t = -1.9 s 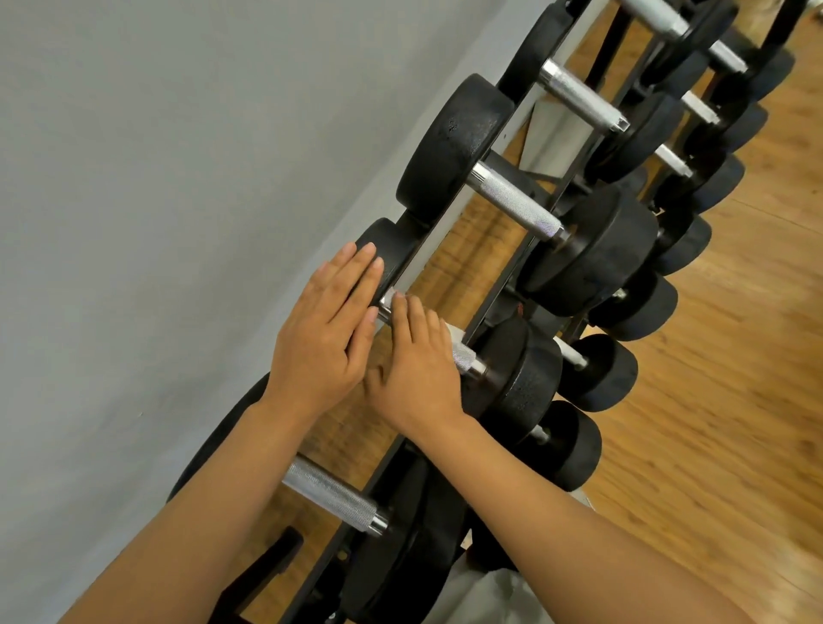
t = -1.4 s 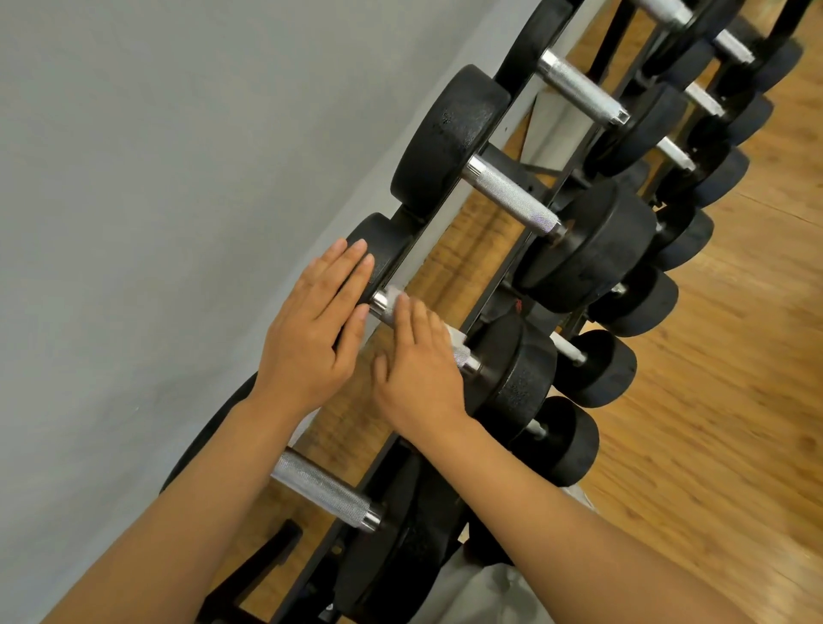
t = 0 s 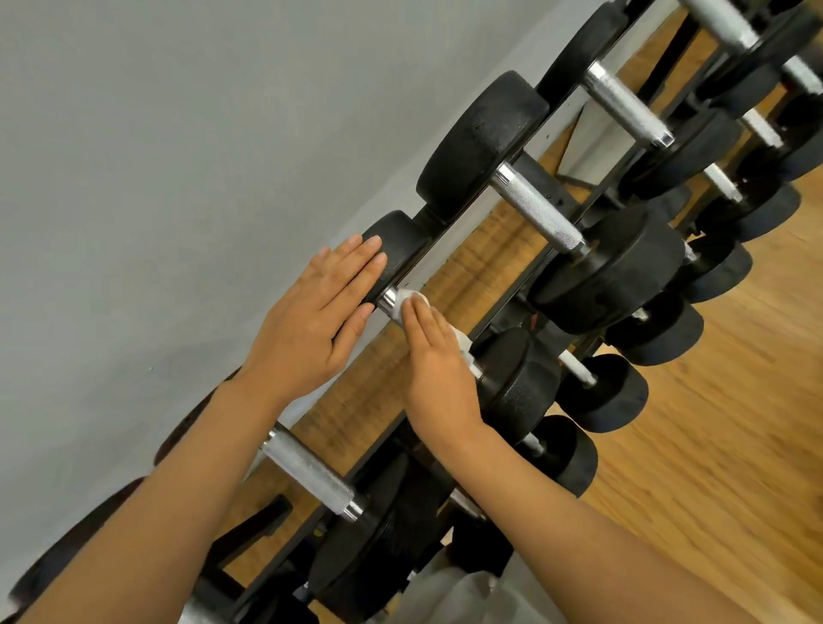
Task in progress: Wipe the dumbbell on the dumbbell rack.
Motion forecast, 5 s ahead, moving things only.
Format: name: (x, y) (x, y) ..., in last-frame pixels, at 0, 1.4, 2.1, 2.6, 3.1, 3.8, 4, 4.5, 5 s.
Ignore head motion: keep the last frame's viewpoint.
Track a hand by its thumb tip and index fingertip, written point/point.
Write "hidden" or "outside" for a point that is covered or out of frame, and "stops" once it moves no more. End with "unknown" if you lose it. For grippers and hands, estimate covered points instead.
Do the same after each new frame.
white cleaning wipe: (414, 300) (332, 287) (307, 286) (341, 260) (335, 242) (357, 277) (321, 303) (357, 301) (425, 207)
left hand: (366, 297)/(375, 249) (287, 402)/(257, 362) (289, 402)/(258, 361) (290, 403)/(263, 363) (293, 400)/(264, 362) (292, 396)/(264, 362) (293, 394)/(265, 362) (295, 396)/(275, 366) (389, 329)/(376, 304)
right hand: (418, 355)/(409, 290) (373, 325)/(339, 281) (365, 330)/(325, 290) (384, 320)/(355, 268) (368, 296)/(348, 240) (413, 268)/(352, 248) (339, 300)/(310, 280) (381, 293)/(350, 287) (480, 260)/(464, 242)

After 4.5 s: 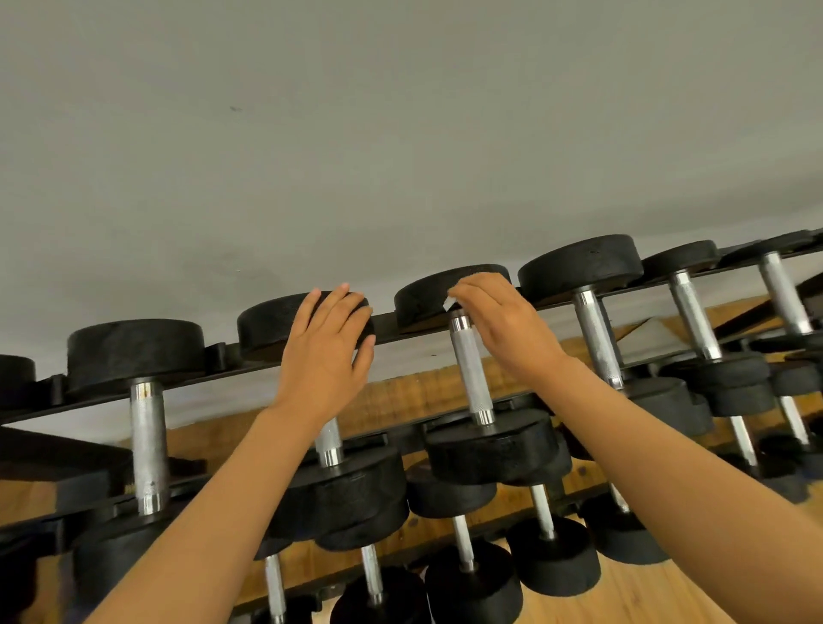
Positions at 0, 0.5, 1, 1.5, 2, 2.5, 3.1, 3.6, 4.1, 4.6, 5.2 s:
white cleaning wipe: (450, 302) (530, 277) (601, 254) (585, 250) (569, 247) (579, 255) (595, 245) (609, 237) (606, 251) (603, 277) (601, 306)
left hand: (368, 333)/(361, 309) (467, 327)/(469, 307) (500, 300)/(489, 272) (499, 307)/(489, 269) (505, 303)/(488, 270) (506, 302)/(489, 268) (507, 297)/(487, 271) (505, 296)/(485, 272) (504, 295)/(487, 270) (511, 296)/(494, 273) (505, 293)/(494, 274)
right hand: (469, 308)/(453, 290) (559, 321)/(550, 307) (610, 252)/(602, 235) (561, 276)/(558, 234) (569, 301)/(556, 255) (590, 288)/(580, 246) (609, 247)/(608, 216) (613, 266)/(611, 231) (646, 290)/(623, 237) (613, 318)/(589, 309) (609, 354)/(565, 336)

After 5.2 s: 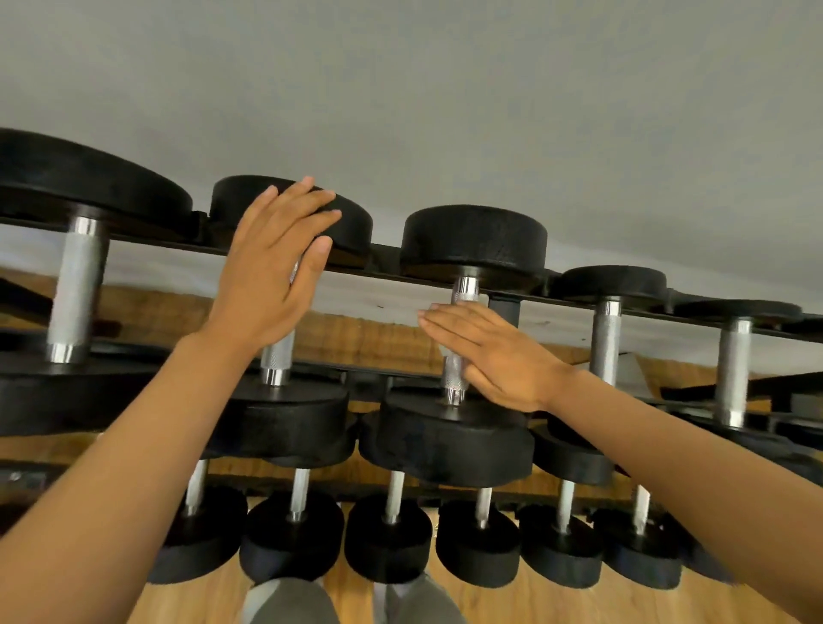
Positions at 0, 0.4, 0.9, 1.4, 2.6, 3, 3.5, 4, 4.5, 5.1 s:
white cleaning wipe: (477, 301) (441, 337) (445, 357) (457, 350) (454, 297) (447, 310) (444, 376) (462, 307) (482, 291) (461, 378)
right hand: (459, 360)/(423, 320) (463, 350)/(433, 327) (468, 346)/(442, 334) (471, 338)/(445, 324) (488, 334)/(461, 304) (485, 330)/(463, 302) (487, 366)/(454, 359) (434, 374)/(466, 317) (411, 301)/(481, 290) (428, 284)/(489, 303)

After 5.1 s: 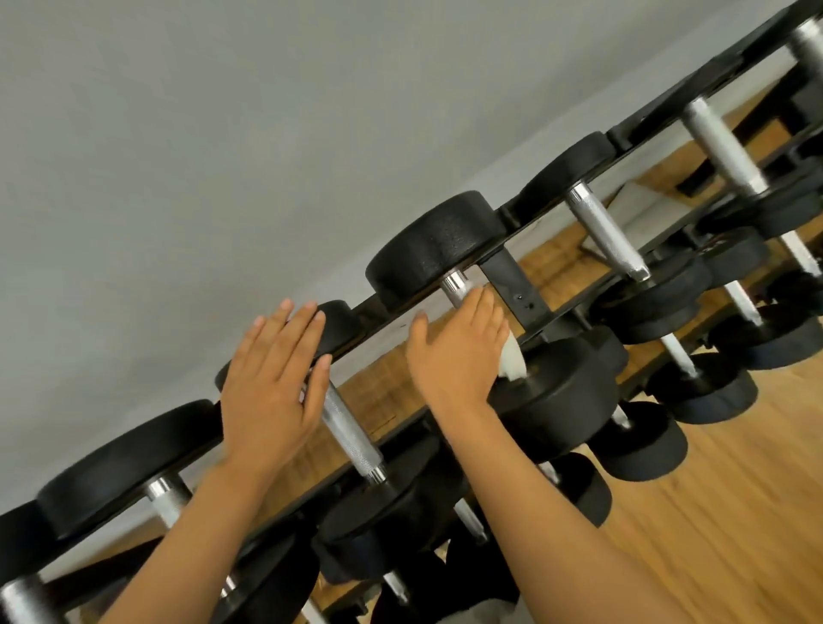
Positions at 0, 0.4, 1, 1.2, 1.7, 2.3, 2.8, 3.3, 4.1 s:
white cleaning wipe: (511, 356) (516, 368) (508, 346) (521, 367) (515, 351) (501, 331) (473, 310) (456, 342) (546, 414)
right hand: (423, 310)/(481, 280) (432, 331)/(494, 293) (418, 310)/(471, 277) (434, 348)/(485, 292) (433, 331)/(478, 280) (428, 324)/(459, 270) (504, 335)/(467, 304) (481, 329)/(464, 319) (546, 433)/(554, 422)

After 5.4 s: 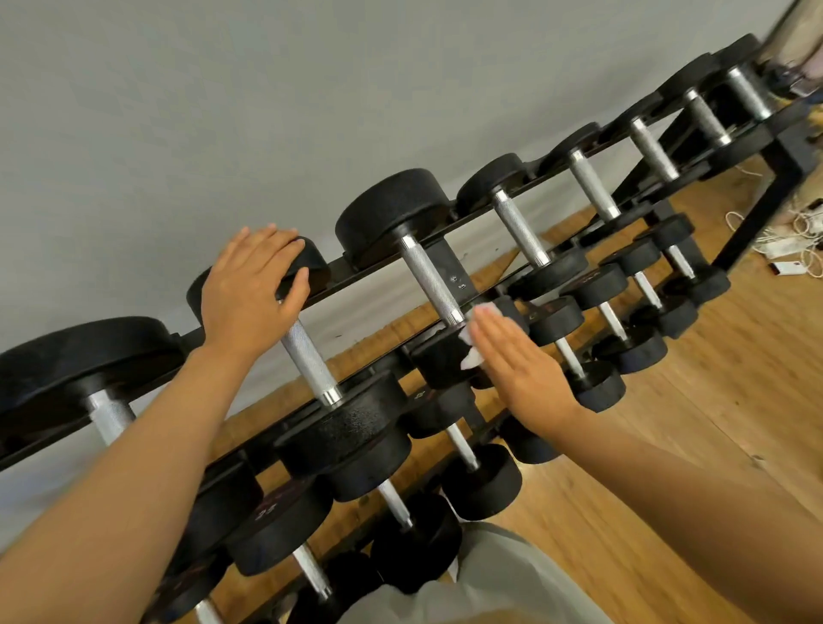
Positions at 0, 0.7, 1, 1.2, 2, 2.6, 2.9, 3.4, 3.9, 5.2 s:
white cleaning wipe: (473, 342) (440, 334) (499, 318) (473, 340) (475, 317) (496, 312) (567, 306) (561, 267) (551, 256) (584, 276)
left hand: (299, 261)/(291, 234) (300, 262)/(291, 235) (298, 262)/(292, 237) (298, 262)/(291, 237) (303, 269)/(292, 241) (439, 328)/(418, 298) (509, 340)/(489, 302) (514, 315)/(490, 295) (505, 310)/(487, 296) (505, 310)/(486, 299)
right hand: (488, 354)/(477, 318) (448, 383)/(429, 345) (498, 328)/(510, 291) (484, 373)/(475, 324) (480, 325)/(489, 288) (509, 314)/(495, 292) (577, 318)/(569, 294) (572, 273)/(559, 248) (580, 274)/(552, 266) (586, 276)/(552, 252)

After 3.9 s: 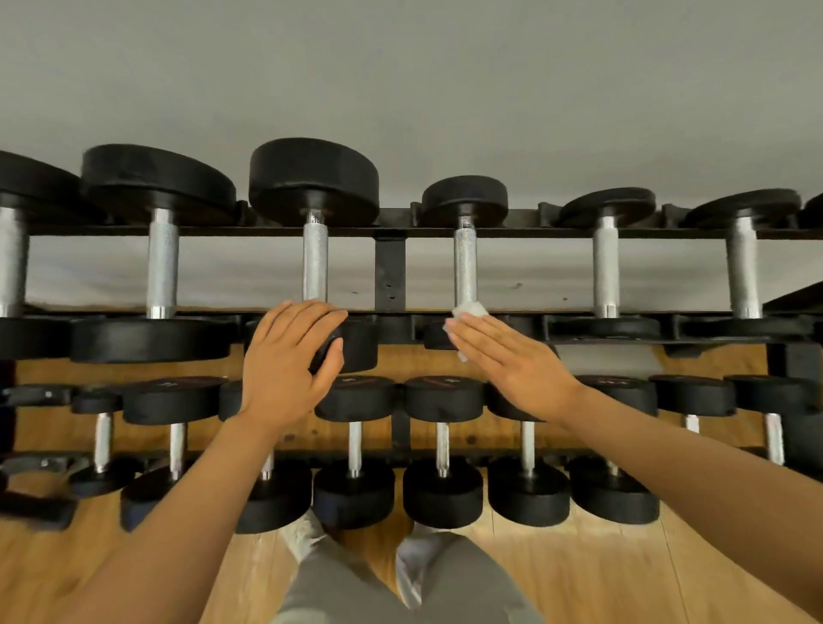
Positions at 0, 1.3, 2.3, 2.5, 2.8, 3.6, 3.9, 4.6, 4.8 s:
white cleaning wipe: (469, 315) (478, 356) (450, 346) (468, 340) (465, 340) hidden hidden (458, 255) (458, 256)
right hand: (499, 355)/(456, 326) (481, 358)/(460, 309) (455, 338)/(442, 326) (476, 338)/(464, 322) (476, 346)/(462, 329) (479, 301)/(449, 305) (477, 307)/(450, 304) (488, 245)/(450, 232) (466, 300)/(447, 291)

